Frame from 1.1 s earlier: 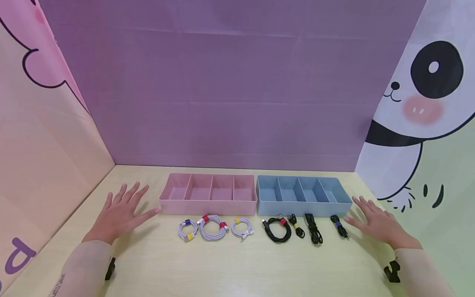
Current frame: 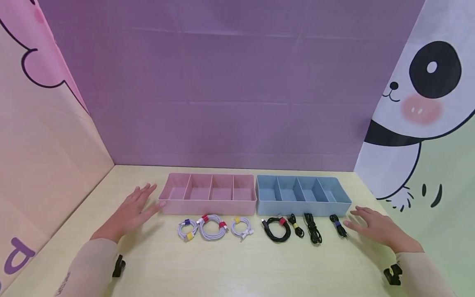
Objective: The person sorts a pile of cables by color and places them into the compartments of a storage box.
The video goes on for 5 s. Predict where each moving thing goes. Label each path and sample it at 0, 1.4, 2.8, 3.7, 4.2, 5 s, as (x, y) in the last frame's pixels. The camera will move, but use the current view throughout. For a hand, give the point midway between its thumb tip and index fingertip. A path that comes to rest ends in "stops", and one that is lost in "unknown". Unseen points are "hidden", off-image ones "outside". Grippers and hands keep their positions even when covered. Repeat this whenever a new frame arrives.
small black cable with blue strap: (338, 225) (338, 225) (339, 225) (340, 227) (340, 223) (339, 215)
left hand: (155, 193) (163, 188) stops
right hand: (338, 216) (329, 222) (330, 227) (331, 229) (331, 226) (329, 217)

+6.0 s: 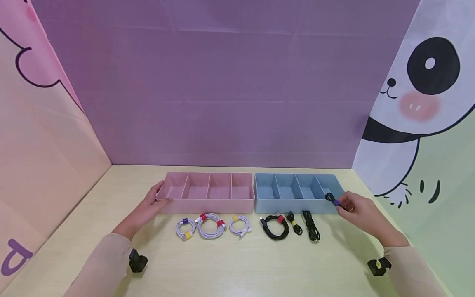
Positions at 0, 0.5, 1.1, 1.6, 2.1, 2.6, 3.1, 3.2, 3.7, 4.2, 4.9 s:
small black cable with blue strap: (337, 203) (337, 198) (335, 191) (336, 187) (334, 185) (333, 183) (332, 182) (332, 183) (334, 179) (328, 196) (328, 196)
right hand: (328, 205) (327, 201) (326, 193) (327, 189) (326, 186) (324, 186) (323, 185) (323, 184) (325, 181) (325, 182) (325, 186)

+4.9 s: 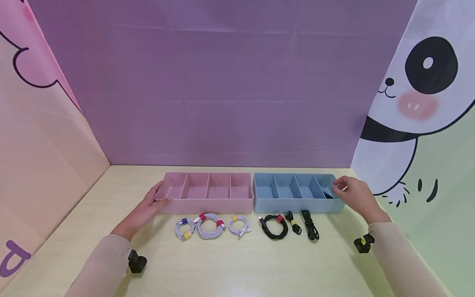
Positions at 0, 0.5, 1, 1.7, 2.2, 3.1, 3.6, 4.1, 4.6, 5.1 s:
right hand: (323, 185) (323, 188) (321, 192) (316, 200) (312, 205) (305, 216) (303, 220) stops

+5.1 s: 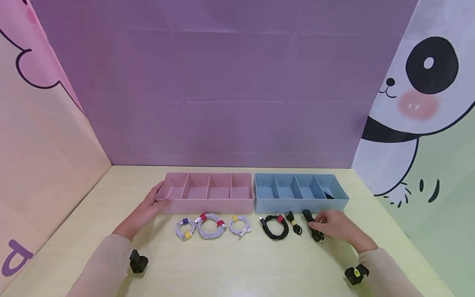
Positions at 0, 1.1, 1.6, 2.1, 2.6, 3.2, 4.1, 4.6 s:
long black bundled cable: (312, 226) (313, 221) (314, 217) (314, 212) (316, 208) (316, 200) (313, 191) (312, 187)
right hand: (304, 223) (304, 219) (304, 215) (305, 210) (307, 206) (307, 199) (305, 189) (304, 185)

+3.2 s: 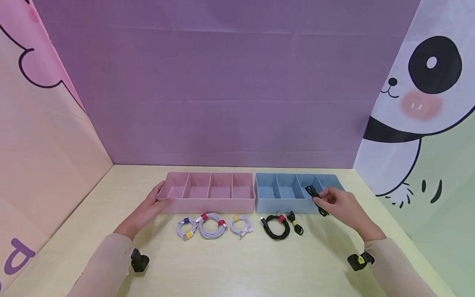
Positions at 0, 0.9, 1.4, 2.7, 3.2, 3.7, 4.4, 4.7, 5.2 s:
long black bundled cable: (317, 200) (315, 191) (313, 186) (313, 184) (313, 183) (306, 192) stops
right hand: (308, 199) (306, 189) (305, 185) (304, 183) (305, 182) (304, 182) (303, 184) (303, 186) (300, 190)

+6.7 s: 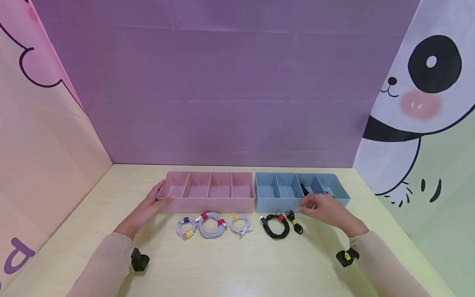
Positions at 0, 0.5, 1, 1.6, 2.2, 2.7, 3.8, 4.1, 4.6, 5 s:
small black cable with yellow strap: (295, 222) (295, 222) (295, 222) (295, 222) (295, 222) (295, 222) (296, 220) (295, 218) (296, 213) (296, 209)
right hand: (291, 207) (288, 213) (287, 217) (286, 220) (287, 223) (287, 223) (288, 221) (288, 217) (289, 213) (288, 209)

